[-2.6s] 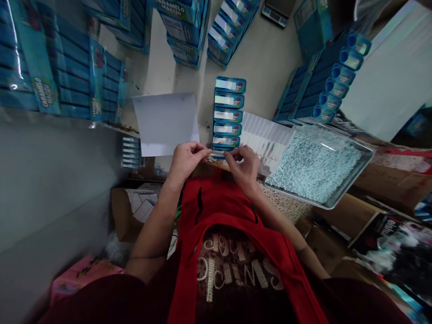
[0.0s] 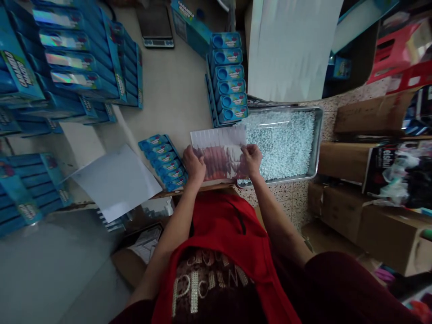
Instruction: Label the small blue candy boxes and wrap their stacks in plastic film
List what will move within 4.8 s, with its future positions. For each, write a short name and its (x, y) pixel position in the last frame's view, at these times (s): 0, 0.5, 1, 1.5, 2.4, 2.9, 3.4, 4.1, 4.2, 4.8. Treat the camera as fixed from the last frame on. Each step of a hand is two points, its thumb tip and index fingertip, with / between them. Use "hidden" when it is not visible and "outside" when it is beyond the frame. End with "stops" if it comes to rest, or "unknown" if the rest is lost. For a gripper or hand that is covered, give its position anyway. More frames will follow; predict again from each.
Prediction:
holographic label sheet: (219, 155) (228, 162) (227, 163) (230, 169) (222, 172) (234, 172) (239, 173) (226, 153) (222, 156) (228, 152)
left hand: (200, 157)/(191, 145) (211, 157)/(201, 152) (215, 168)/(211, 162) (213, 164)/(207, 161) (211, 164)/(210, 164) (214, 160)/(204, 161) (218, 170)/(212, 163) (202, 176)/(192, 174) (201, 174)/(191, 173) (194, 174)/(191, 177)
right hand: (241, 147)/(246, 147) (255, 156)/(261, 145) (252, 165)/(252, 154) (255, 152)/(256, 155) (237, 158)/(237, 159) (253, 150)/(254, 150) (252, 150)/(250, 151) (245, 144)/(245, 143) (232, 153)/(234, 155) (197, 177)/(199, 178)

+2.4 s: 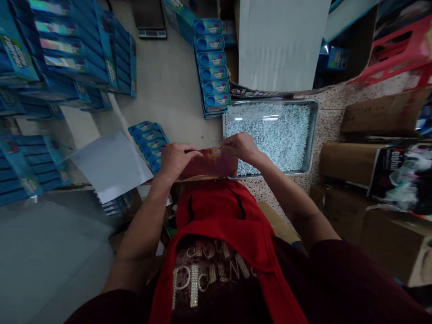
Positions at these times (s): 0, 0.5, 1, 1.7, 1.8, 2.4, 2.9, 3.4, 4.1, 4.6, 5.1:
holographic label sheet: (211, 163) (223, 163) (229, 165) (216, 145) (210, 146) (216, 143) stops
holographic label strip: hidden hidden hidden (180, 157) (178, 158) (174, 160) (180, 166) (157, 166) (120, 172) (132, 133) (135, 132)
left hand: (196, 152)/(195, 152) (199, 148)/(190, 149) (202, 157)/(198, 151) (182, 160)/(174, 158) (180, 158)/(172, 157) (172, 156)/(171, 160) (180, 167)/(178, 163) (152, 174)/(150, 179) (117, 175)/(117, 180) (130, 133)/(121, 134) (131, 134)/(125, 135)
right hand: (222, 147)/(221, 148) (239, 140)/(241, 141) (239, 141)/(237, 142) (229, 133)/(231, 133) (212, 140)/(216, 143) (179, 162)/(182, 164) (179, 153)/(185, 156) (162, 170)/(168, 165) (126, 164)/(142, 166) (138, 126)/(145, 131) (143, 125)/(148, 129)

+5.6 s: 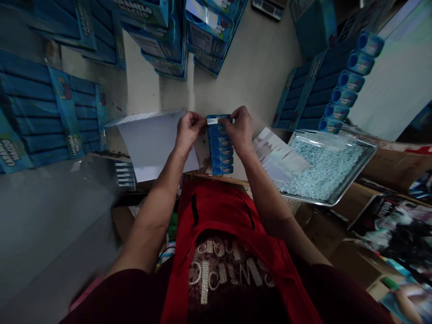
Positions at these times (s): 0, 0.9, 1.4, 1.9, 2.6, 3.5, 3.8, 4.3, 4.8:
holographic label sheet: (278, 158) (276, 158) (270, 165) (269, 165) (276, 154) (279, 151) stops
holographic label strip: hidden hidden hidden hidden (275, 164) (213, 136) (212, 132) (215, 132) (218, 132)
left hand: (208, 118)/(201, 121) (264, 137)/(258, 128) (263, 145)/(262, 140) (255, 145)/(257, 142) (266, 129)/(259, 128) (204, 131)/(200, 137) (203, 128)/(200, 132) (208, 130)/(204, 134) (204, 133)/(201, 128)
right hand: (221, 114)/(229, 116) (279, 162)/(283, 155) (280, 152)/(276, 146) (258, 148)/(251, 145) (279, 170)/(282, 175) (224, 130)/(226, 135) (224, 128)/(225, 131) (222, 126)/(233, 126) (243, 135)/(250, 128)

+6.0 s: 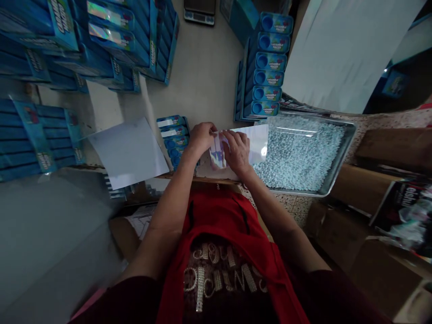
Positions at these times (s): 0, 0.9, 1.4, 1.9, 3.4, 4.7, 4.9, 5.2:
holographic label sheet: (240, 147) (236, 139) stops
holographic label strip: hidden (232, 159) (211, 162) (169, 146) (173, 142) stops
holographic label strip: hidden hidden hidden hidden (175, 156) (166, 165) (168, 165) (170, 157)
left hand: (215, 136)/(216, 134) (217, 122)/(213, 121) (207, 155)/(204, 156) (162, 145)/(162, 148) (161, 162)/(175, 158) (157, 164)/(157, 167) (159, 164)/(160, 167) (164, 156)/(164, 159)
right hand: (224, 142)/(220, 132) (237, 162)/(242, 159) (212, 166)/(219, 166) (172, 143)/(181, 146) (160, 134)/(180, 143) (167, 164)/(180, 154) (170, 163)/(185, 154) (173, 152)/(186, 148)

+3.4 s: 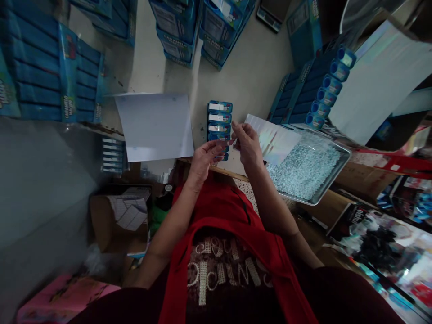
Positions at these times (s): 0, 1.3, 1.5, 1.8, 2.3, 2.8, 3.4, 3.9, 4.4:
holographic label sheet: (272, 140) (272, 140) (272, 140) (272, 140) (272, 140) (272, 140) (269, 147) (262, 155) (270, 152)
holographic label strip: (232, 142) (210, 148) (211, 149) (213, 141) (212, 138) stops
left hand: (223, 145)/(220, 144) (204, 145)/(199, 148) (205, 146)/(201, 149) (207, 139)/(204, 142) (208, 135)/(204, 137) (206, 130)/(201, 130) (258, 130)/(257, 132) (252, 140)/(254, 141) (265, 136)/(258, 144)
right hand: (233, 117)/(237, 131) (218, 148)/(224, 141) (220, 147)/(228, 142) (220, 138)/(231, 137) (220, 135)/(227, 131) (222, 135)/(230, 130) (274, 149)/(271, 140) (260, 153)/(255, 143) (278, 166)/(275, 170)

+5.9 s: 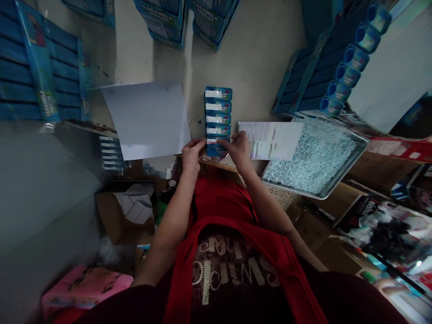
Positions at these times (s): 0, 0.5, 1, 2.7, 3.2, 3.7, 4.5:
pack of blue candy boxes: (217, 121) (217, 121) (217, 121) (215, 125) outside outside outside
holographic label sheet: (270, 140) (270, 140) (270, 140) (270, 140) (270, 140) (262, 141) (247, 147)
holographic label strip: (214, 131) (214, 131) (214, 131) (216, 128) outside hidden hidden
holographic label strip: (213, 141) (215, 143) (215, 143) (217, 140) outside hidden hidden
holographic label strip: hidden (225, 155) (219, 160) (216, 150) outside hidden hidden
left hand: (206, 139)/(202, 141) (215, 159)/(211, 154) (213, 161)/(206, 162) (220, 122)/(214, 116) unknown
right hand: (218, 138)/(231, 138) (235, 135)/(242, 142) (224, 157)/(233, 152) unknown

